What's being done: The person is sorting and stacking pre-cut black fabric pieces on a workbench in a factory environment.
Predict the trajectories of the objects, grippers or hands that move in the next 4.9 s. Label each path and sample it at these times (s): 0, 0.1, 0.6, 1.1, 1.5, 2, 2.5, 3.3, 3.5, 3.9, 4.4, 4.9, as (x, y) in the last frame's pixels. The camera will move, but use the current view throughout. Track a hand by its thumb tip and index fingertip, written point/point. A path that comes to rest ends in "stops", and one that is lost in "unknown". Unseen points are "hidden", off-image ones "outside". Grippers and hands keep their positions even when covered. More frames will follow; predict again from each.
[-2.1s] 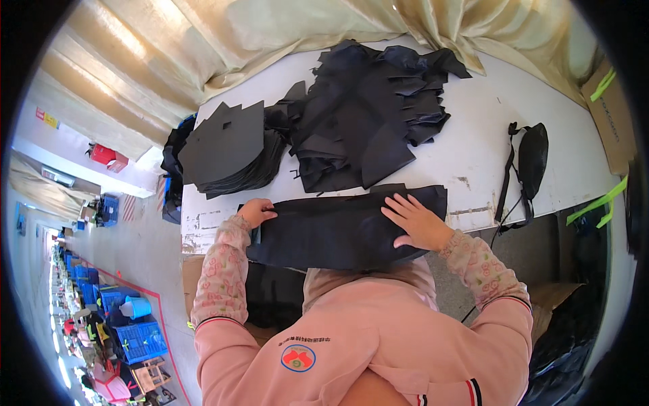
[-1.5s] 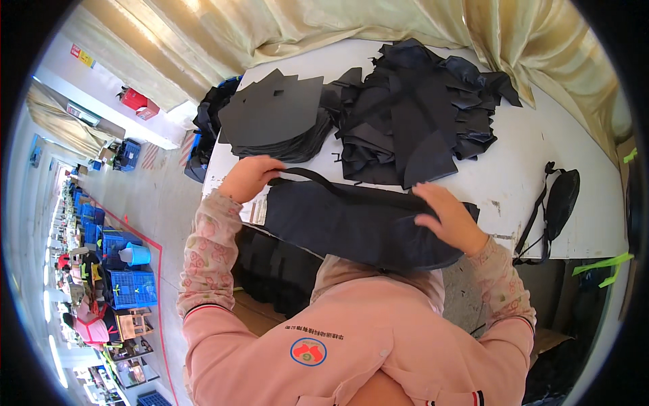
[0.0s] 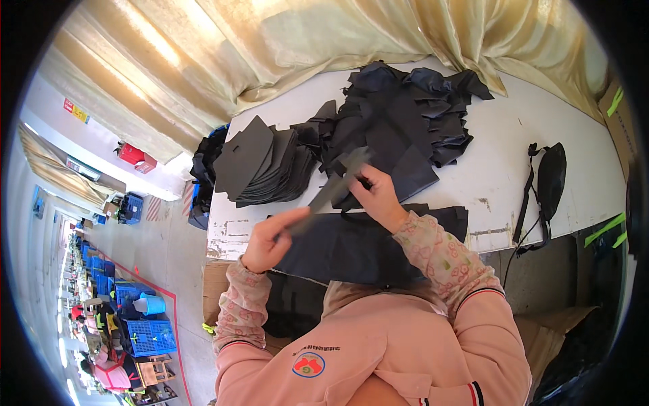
long black fabric piece with strap: (357, 247) (357, 264) (366, 256) (346, 249) (353, 258) stops
dark grey slotted panel: (327, 195) (348, 206) (345, 223) (412, 242) (412, 246) (411, 250) (407, 248) (414, 250) stops
long black fabric piece with strap: (390, 137) (390, 137) (390, 137) (390, 137) (390, 137) (390, 137) (390, 137) (394, 132) (383, 154) (397, 204) (394, 238) (368, 273)
left hand: (291, 229)/(300, 208) (308, 262)/(323, 238) (341, 209)/(342, 202) (226, 219)/(228, 221) (361, 221)/(362, 205) (397, 236)/(412, 216) (400, 232)/(414, 213) (388, 237)/(391, 229) (348, 170)/(349, 162) (398, 222)/(407, 219) (352, 196)/(361, 190) (261, 251)/(260, 242)
right hand: (346, 184)/(344, 176) (347, 191)/(344, 183) (361, 219)/(351, 217) (419, 215)/(409, 201) (422, 229)/(412, 206) (420, 232)/(411, 208) (421, 230)/(412, 209) (421, 172)/(427, 163) (414, 216)/(413, 208) (418, 283)/(431, 273) (452, 302)/(467, 291) (480, 305)/(483, 300)

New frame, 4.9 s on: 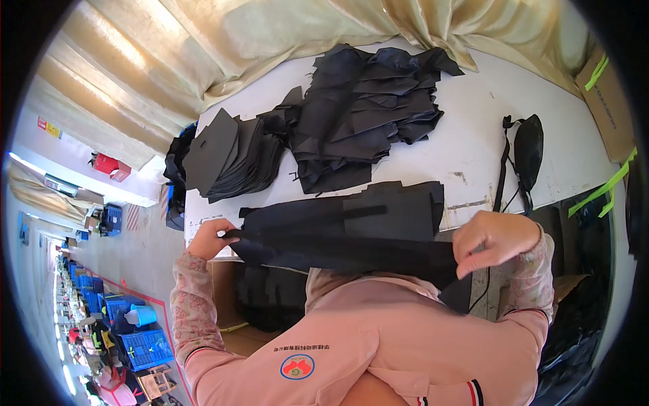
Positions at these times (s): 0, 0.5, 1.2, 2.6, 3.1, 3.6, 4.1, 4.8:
long black fabric piece with strap: (345, 256) (337, 234) (331, 235) (310, 238) (322, 235) (332, 234) (351, 244) (402, 234)
dark grey slotted panel: (211, 150) (211, 150) (211, 150) (212, 146) (190, 134) (289, 164) (315, 223) (328, 229)
left hand: (237, 244)/(235, 235) (253, 240)/(250, 230) (231, 223)/(230, 219) (225, 173)/(211, 162) (194, 176)/(186, 160) (264, 229)/(265, 209) (312, 209)/(314, 193) (230, 204)/(232, 199)
right hand: (465, 281)/(468, 275) (407, 216)/(412, 210) unknown

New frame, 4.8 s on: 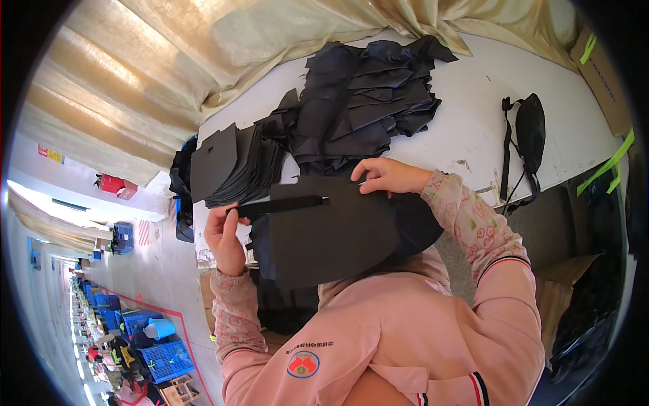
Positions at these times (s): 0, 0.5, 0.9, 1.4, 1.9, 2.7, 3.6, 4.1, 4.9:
long black fabric piece with strap: (406, 228) (324, 243) (331, 235) stops
dark grey slotted panel: (333, 229) (391, 221) (390, 221) (389, 227) (389, 226) (394, 220) stops
left hand: (234, 213)/(235, 208) (206, 240)/(208, 240) (345, 200)/(344, 183) (381, 215)/(386, 200) (378, 220)/(391, 197) (353, 276)/(354, 244) (313, 234)/(309, 224) (310, 235)/(310, 229) (335, 183)/(341, 184)
right hand: (364, 191)/(359, 186) (409, 188)/(406, 180) (411, 193)/(409, 185) (400, 216)/(407, 196) (402, 213)/(407, 195) (405, 207)/(414, 186) (377, 127)/(375, 101) (349, 82)/(351, 70) (340, 92)/(341, 88)

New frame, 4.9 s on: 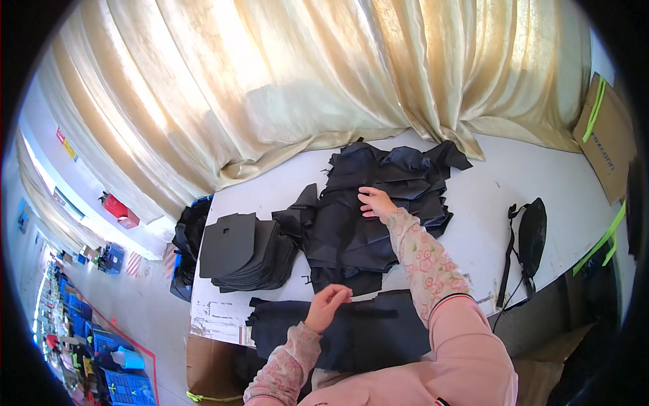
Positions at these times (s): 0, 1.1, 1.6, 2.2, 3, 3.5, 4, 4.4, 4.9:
long black fabric piece with strap: (340, 213) (311, 231) (349, 262) (361, 261) (350, 244) (342, 337) (344, 331) stops
left hand: (344, 292)/(349, 293) (298, 237)/(287, 216) (352, 288)/(362, 266) (352, 267)/(346, 258) (291, 256)/(285, 242) (238, 321)/(241, 313) (256, 328)/(250, 321) (252, 316)/(250, 315) (273, 339)/(274, 328)
right hand: (358, 197)/(359, 191) (366, 318)/(355, 305) (348, 239)/(341, 233) (395, 295)/(372, 265) (447, 258)/(435, 243) (449, 364)/(447, 357) (416, 310)/(421, 304) stops

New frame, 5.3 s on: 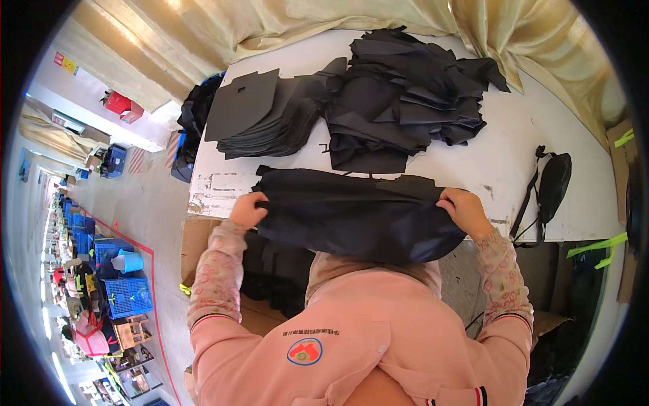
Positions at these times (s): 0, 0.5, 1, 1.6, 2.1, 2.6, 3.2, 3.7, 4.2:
long black fabric piece with strap: (357, 215) (354, 217) (356, 216) (346, 221) (341, 218) (358, 219) (377, 223) (406, 235) (443, 235)
dark grey slotted panel: (241, 105) (241, 105) (241, 105) (241, 105) (240, 105) (243, 81) (342, 155) (346, 199) (370, 213)
left hand: (264, 211)/(266, 204) (247, 179)/(246, 173) (244, 190)/(245, 183) (294, 170)/(292, 153) (261, 120)/(247, 110) (229, 123)/(228, 101) (292, 200)/(301, 175) (339, 173)/(348, 155) (253, 149)/(258, 143)
right hand: (440, 204)/(446, 202) (433, 194)/(441, 192) (406, 245)/(401, 207) (351, 195)/(339, 158) (339, 183)/(338, 182) (346, 184)/(350, 181) (361, 154)/(366, 148) (372, 156)/(354, 168) (389, 178)/(379, 162)

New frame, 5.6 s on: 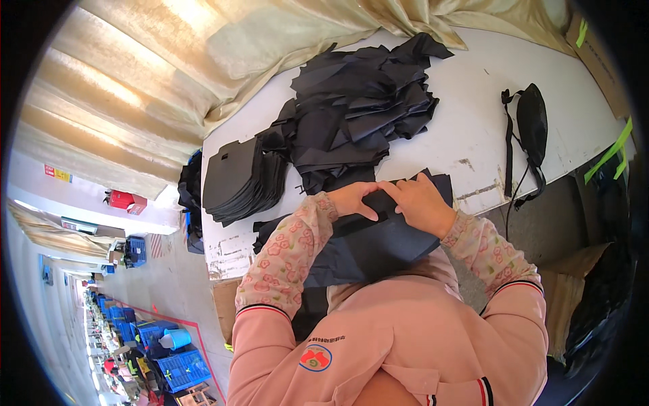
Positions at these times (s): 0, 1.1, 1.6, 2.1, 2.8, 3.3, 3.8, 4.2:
long black fabric piece with strap: hidden (354, 96) (331, 132) (310, 153) (301, 156) (341, 172) (327, 165) (302, 163)
left hand: (376, 221)/(393, 195) (398, 278)/(404, 242) (333, 195)/(338, 182) (329, 211)/(329, 193) (345, 212)/(334, 194) (326, 199)/(317, 204) (330, 193)/(322, 193) (299, 178)/(290, 175)
right hand: (402, 208)/(385, 186) (388, 117)/(388, 106) (344, 229)/(334, 212) (338, 158)/(331, 152) (237, 123)/(235, 120) (318, 164)/(313, 155) (317, 161)/(308, 155) (289, 145)/(253, 157)

